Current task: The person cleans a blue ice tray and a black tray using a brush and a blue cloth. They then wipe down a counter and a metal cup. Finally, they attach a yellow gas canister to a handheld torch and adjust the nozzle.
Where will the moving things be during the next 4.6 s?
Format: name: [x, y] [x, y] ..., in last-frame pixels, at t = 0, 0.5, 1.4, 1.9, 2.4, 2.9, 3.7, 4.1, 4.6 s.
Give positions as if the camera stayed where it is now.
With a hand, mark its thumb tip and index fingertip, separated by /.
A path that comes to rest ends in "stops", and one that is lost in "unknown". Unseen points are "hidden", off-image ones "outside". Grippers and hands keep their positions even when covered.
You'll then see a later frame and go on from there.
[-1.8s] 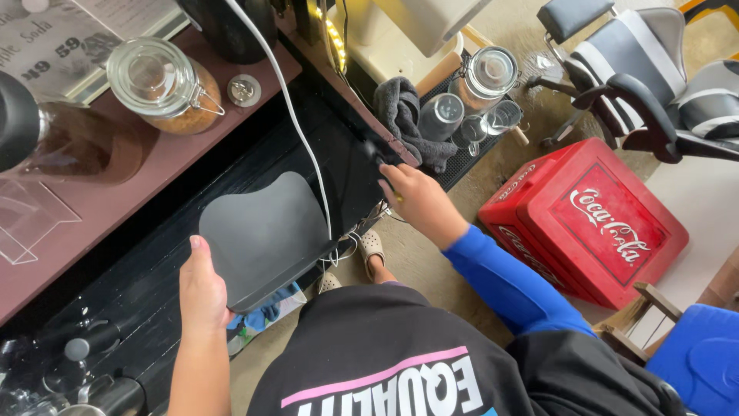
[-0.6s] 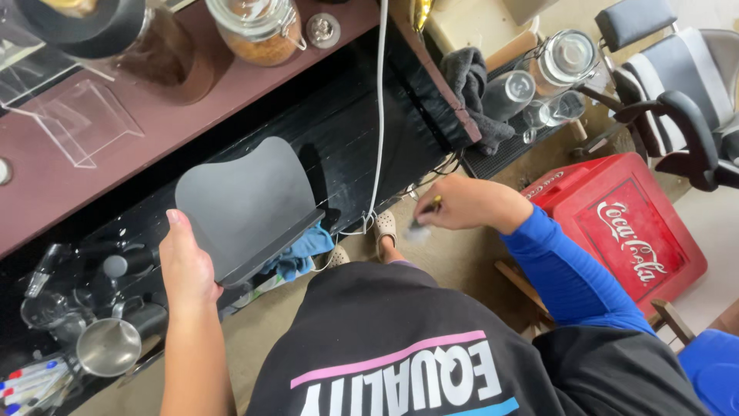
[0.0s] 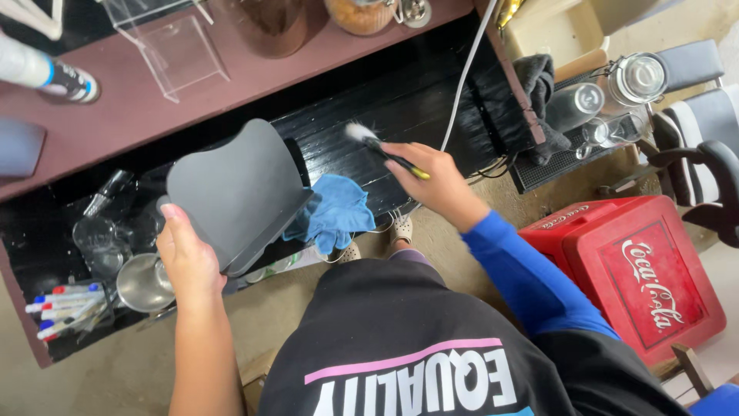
dark gray rubber tray mat: [237, 194] [193, 232] [274, 220] [270, 202] stops
small brush with black and yellow handle: [381, 148] [263, 128] stops
blue cloth: [333, 213] [348, 191] [426, 173] [410, 179] [432, 165] [444, 128] [488, 180] [420, 130] [453, 68]
white power cord: [462, 87] [462, 87] [462, 87] [462, 87] [462, 87] [462, 87] [474, 73] [452, 29] [449, 37]
left hand: [162, 207]/[199, 193] [106, 270]/[144, 242] [206, 248]/[229, 226] [264, 239]/[231, 224] [368, 233]/[365, 209] [369, 237]/[365, 205] [456, 165]/[454, 163] [399, 134]/[401, 142] [392, 145]/[393, 155]
right hand: [385, 174]/[381, 145] [316, 218]/[295, 202] [403, 183]/[390, 161] [397, 187]/[379, 175] [416, 171]/[399, 165] [419, 127]/[410, 103] [502, 164]/[504, 141] [392, 147]/[375, 123] [441, 66]/[441, 45]

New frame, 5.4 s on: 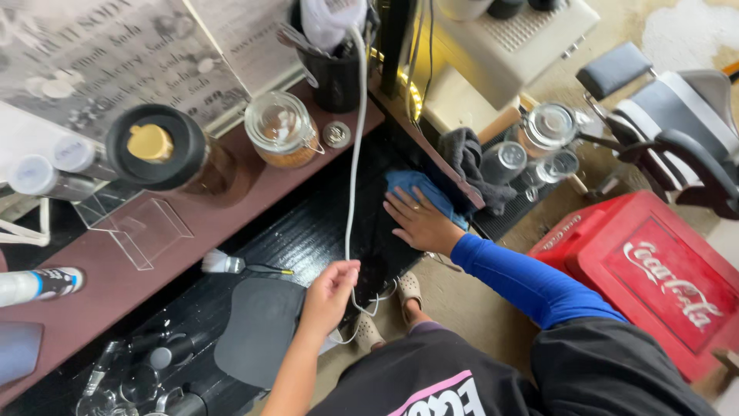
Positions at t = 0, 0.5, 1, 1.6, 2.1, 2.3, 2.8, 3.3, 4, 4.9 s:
dark gray rubber tray mat: [261, 332] [261, 332] [261, 332] [261, 332] [246, 307] [248, 310] [333, 247] [379, 214] stops
small brush with black and yellow handle: [242, 266] [242, 266] [242, 266] [242, 266] [242, 266] [242, 266] [242, 266] [242, 266] [331, 187] [352, 162]
blue cloth: [424, 196] [393, 133] [366, 222] [420, 324] [298, 231] [303, 254] [392, 282] [290, 299] [258, 345] [287, 96]
white power cord: [354, 168] [359, 156] [356, 147] [379, 204] stops
left hand: [353, 273]/[358, 265] [360, 267]/[363, 260] [345, 257]/[349, 252] [284, 348]/[253, 338] [275, 357]/[266, 354] [280, 359]/[270, 358] [355, 294]/[349, 293] [275, 367]/[279, 354] [271, 319]/[257, 319] [233, 323]/[221, 327]
right hand: [394, 227]/[388, 196] [344, 155]/[343, 140] [365, 253]/[354, 244] [419, 292]/[405, 290] [292, 236]/[282, 211] [324, 266]/[303, 256] [414, 273]/[398, 273] [317, 293]/[298, 285] [327, 215]/[325, 200] [288, 109]/[281, 84]

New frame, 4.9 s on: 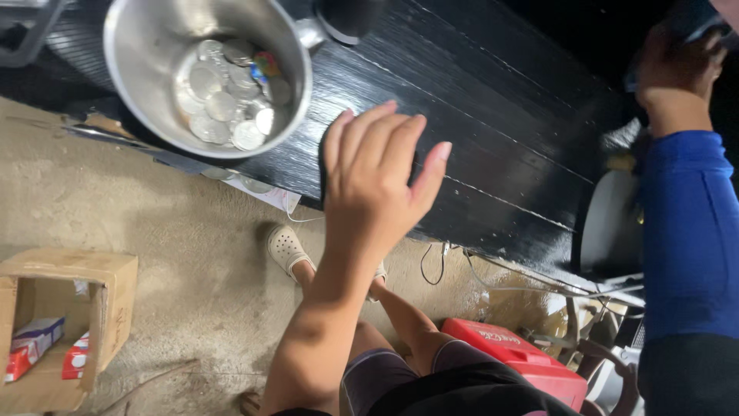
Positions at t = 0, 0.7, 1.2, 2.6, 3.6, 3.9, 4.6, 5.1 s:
blue cloth: [681, 35] outside outside [640, 196] [686, 248] [529, 294] [562, 401] [538, 377]
metal cup with coins: [210, 64] [210, 64] [210, 64] [510, 176] [555, 150] stops
black coffee tamper: [350, 16] [350, 16] [350, 16] [566, 189] [567, 210] stops
black handheld torch: outside outside outside outside outside [336, 48] outside outside
left hand: [440, 145]/[418, 122] [422, 147]/[413, 133] [379, 159]/[372, 145] [514, 214]/[479, 139] [345, 18]/outside [360, 60]/outside unknown
right hand: [657, 41]/[703, 17] outside outside [545, 196]/[588, 171] [715, 277]/[723, 258] [573, 320]/[603, 299] outside outside

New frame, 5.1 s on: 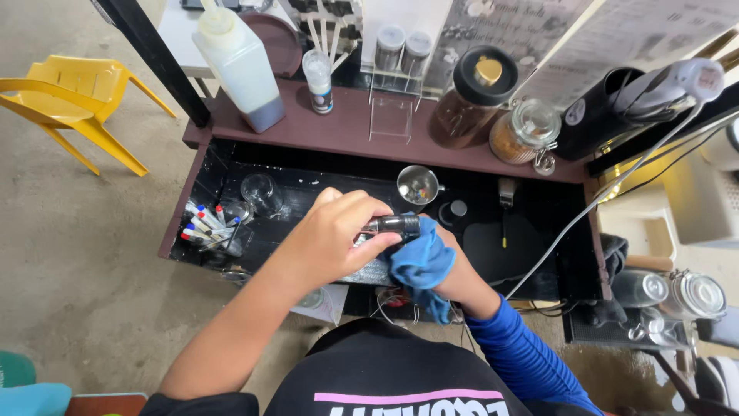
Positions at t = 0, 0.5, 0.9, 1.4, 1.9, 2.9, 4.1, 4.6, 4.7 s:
blue cloth: [423, 263] [485, 225] [448, 232] [380, 254] stops
black handheld torch: [395, 225] [427, 230] [421, 239] [333, 212] [301, 220] [310, 259] stops
left hand: [395, 240]/[387, 219] [441, 243]/[430, 216] [444, 252]/[435, 226] [290, 191]/[295, 195] [311, 217]/[298, 211] [328, 356]/[326, 353] [333, 361]/[333, 357] [334, 371]/[336, 367] [328, 373]/[329, 368]
right hand: [395, 263]/[396, 221] [475, 232]/[464, 199] [438, 235]/[431, 215] [386, 229]/[392, 188] [363, 247]/[354, 217] [357, 340]/[347, 329] [317, 249]/[315, 241] [320, 267]/[316, 264] [326, 271]/[327, 266]

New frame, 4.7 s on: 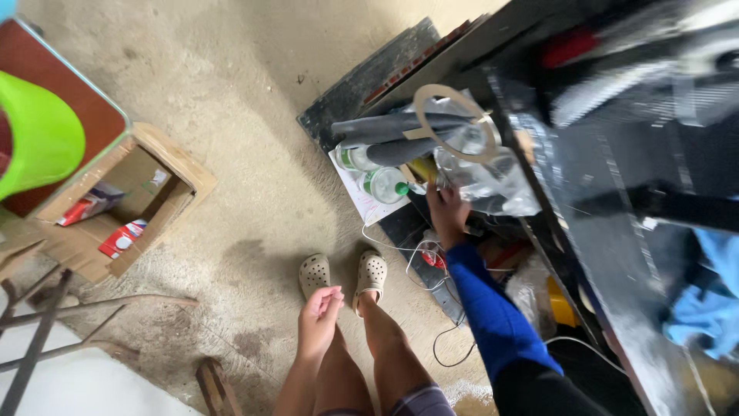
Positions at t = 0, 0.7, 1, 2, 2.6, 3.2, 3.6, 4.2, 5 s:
black handheld torch: [687, 208] [687, 208] [687, 208] outside hidden hidden hidden outside hidden
left hand: [339, 294]/[340, 288] [469, 285]/[461, 275] [587, 222]/[572, 164] outside outside outside outside outside outside
right hand: [430, 187]/[435, 183] outside outside outside unknown

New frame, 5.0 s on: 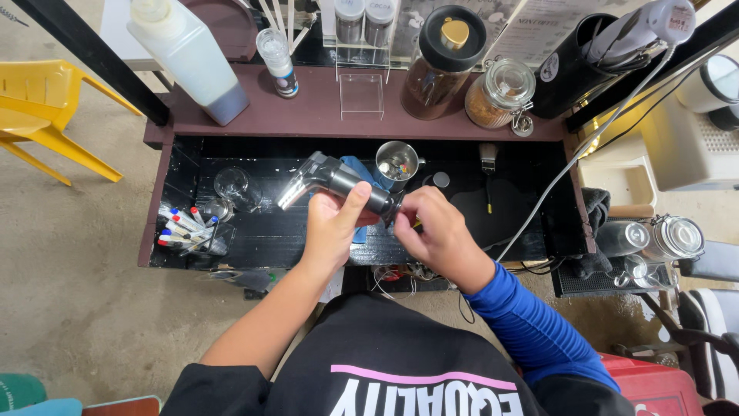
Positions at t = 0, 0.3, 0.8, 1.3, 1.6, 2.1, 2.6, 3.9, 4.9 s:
black handheld torch: [343, 184] [351, 193] [330, 180] [359, 195] [359, 206] [358, 222] [356, 219] [352, 183] [373, 192]
left hand: [362, 189]/[367, 193] [362, 184]/[364, 200] [344, 185]/[351, 184] [384, 209]/[380, 194] [389, 233]/[389, 197] [382, 236]/[376, 209] [379, 231]/[368, 211] [329, 160]/[356, 173] [351, 166]/[381, 179]
right hand: [396, 219]/[401, 207] [397, 226]/[383, 214] [384, 207]/[388, 203] [414, 204]/[423, 184] [358, 219]/[363, 173] [365, 235]/[362, 189] [362, 255]/[364, 230] [388, 216]/[389, 199] [428, 180]/[405, 169]

